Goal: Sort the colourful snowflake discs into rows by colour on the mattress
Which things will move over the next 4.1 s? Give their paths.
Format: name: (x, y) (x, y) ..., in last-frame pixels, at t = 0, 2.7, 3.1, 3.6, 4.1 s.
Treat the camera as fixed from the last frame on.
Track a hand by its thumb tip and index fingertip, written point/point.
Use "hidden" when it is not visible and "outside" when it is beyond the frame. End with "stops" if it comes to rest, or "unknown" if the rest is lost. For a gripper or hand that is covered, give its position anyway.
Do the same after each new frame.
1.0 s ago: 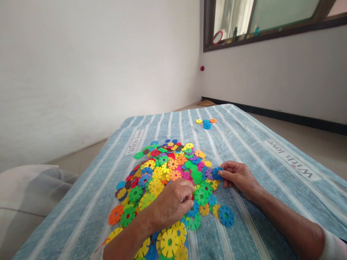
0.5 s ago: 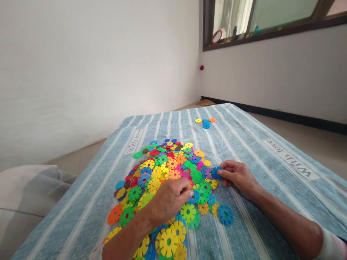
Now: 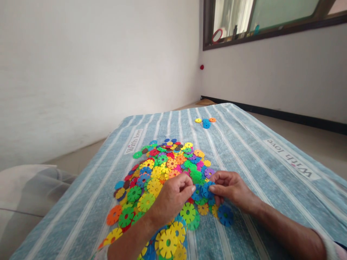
blue snowflake disc: (208, 190) (206, 127) stops
right hand: (209, 189)/(211, 187) (210, 130)/(210, 129) (212, 159)/(211, 161) (213, 169)/(212, 169) (214, 170)/(212, 170)

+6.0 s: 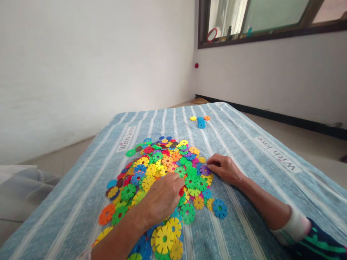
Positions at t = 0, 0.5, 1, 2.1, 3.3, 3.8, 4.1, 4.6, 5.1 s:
green snowflake disc: hidden (179, 195) (179, 195) (177, 183) (191, 185) (201, 170) stops
left hand: (175, 193)/(180, 195) (169, 185)/(174, 190) (177, 196)/(178, 195) (177, 187)/(179, 188) (190, 186)/(192, 182) (188, 180)/(189, 177) (192, 187)/(196, 181) (192, 189)/(194, 183) (190, 189)/(192, 179)
right hand: (208, 166)/(208, 167) (209, 166)/(208, 167) (209, 166)/(208, 167) (209, 166)/(207, 167) (195, 189)/(195, 185) (201, 173)/(202, 170) (202, 171)/(203, 169) (200, 173)/(202, 171) (200, 174)/(202, 172)

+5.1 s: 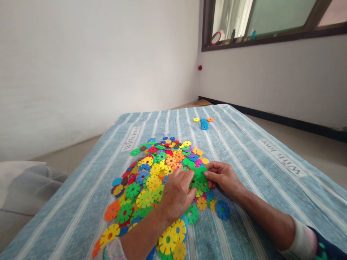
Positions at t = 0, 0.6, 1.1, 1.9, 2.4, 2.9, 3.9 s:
green snowflake disc: (202, 171) (202, 172) (200, 175) (199, 179) (212, 160) (216, 158) (213, 157)
left hand: (193, 189)/(195, 180) (192, 189)/(195, 172) (191, 187)/(195, 168) (192, 188)/(198, 170) (193, 185)/(199, 174) (194, 186)/(200, 180) (191, 186)/(198, 185)
right hand: (204, 175)/(205, 173) (203, 174)/(205, 173) (202, 177)/(203, 175) (200, 181)/(199, 178) (212, 163)/(212, 161) (218, 160)/(217, 160) (216, 160)/(214, 159)

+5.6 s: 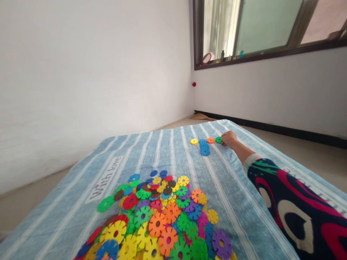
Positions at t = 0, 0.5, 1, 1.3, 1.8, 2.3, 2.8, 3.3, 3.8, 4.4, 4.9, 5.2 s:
right hand: (219, 136)/(220, 137) (221, 138)/(222, 138) (230, 165)/(227, 162) (228, 201)/(223, 197) (224, 247)/(218, 244) (226, 247)/(220, 247) (226, 246)/(221, 250) (227, 248)/(222, 252) (229, 250)/(225, 256) stops

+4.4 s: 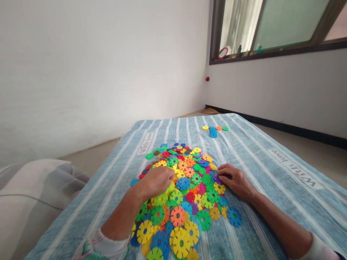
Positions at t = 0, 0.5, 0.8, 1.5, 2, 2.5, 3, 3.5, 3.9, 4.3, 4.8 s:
blue snowflake disc: (183, 183) (183, 183) (183, 183) (200, 190) (202, 191) (202, 190) (203, 190) (200, 188) (195, 180) (200, 182) (204, 183)
left hand: (168, 181)/(168, 186) (169, 180)/(170, 183) (174, 183)/(176, 183) (193, 199)/(195, 197) (174, 173)/(177, 174) (201, 192)/(199, 188) (205, 195)/(202, 188) (200, 192)/(205, 189) (196, 184)/(199, 179) (203, 185)/(203, 181) (206, 186)/(209, 182)
right hand: (221, 177)/(217, 179) (221, 177)/(217, 179) (220, 177)/(217, 179) (220, 178)/(217, 180) (220, 177)/(217, 180) (220, 177)/(217, 178) (220, 176)/(217, 178) (220, 176)/(217, 178) (220, 175)/(217, 178) (214, 182)/(212, 176) (208, 189)/(204, 186)

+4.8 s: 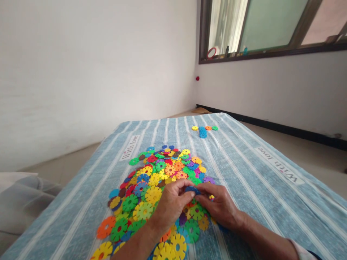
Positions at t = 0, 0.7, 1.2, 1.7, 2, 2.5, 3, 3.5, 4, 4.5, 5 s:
blue snowflake disc: (192, 191) (199, 191) (201, 177) (206, 140) (202, 134) (202, 135) stops
left hand: (194, 194)/(197, 189) (193, 195)/(202, 187) (169, 171)/(170, 167) (167, 174)/(169, 173) (168, 176)/(170, 174) (169, 174)/(171, 174) (169, 175)/(173, 177) (170, 177)/(174, 178) (169, 175)/(172, 176) (173, 179)/(178, 178) (174, 178)/(178, 178)
right hand: (197, 197)/(192, 193) (200, 199)/(192, 197) (204, 180)/(202, 181) (207, 142)/(205, 142) (205, 135)/(202, 134) (204, 136)/(202, 134) (208, 141)/(207, 139) (206, 166)/(202, 165) (206, 168)/(202, 170) stops

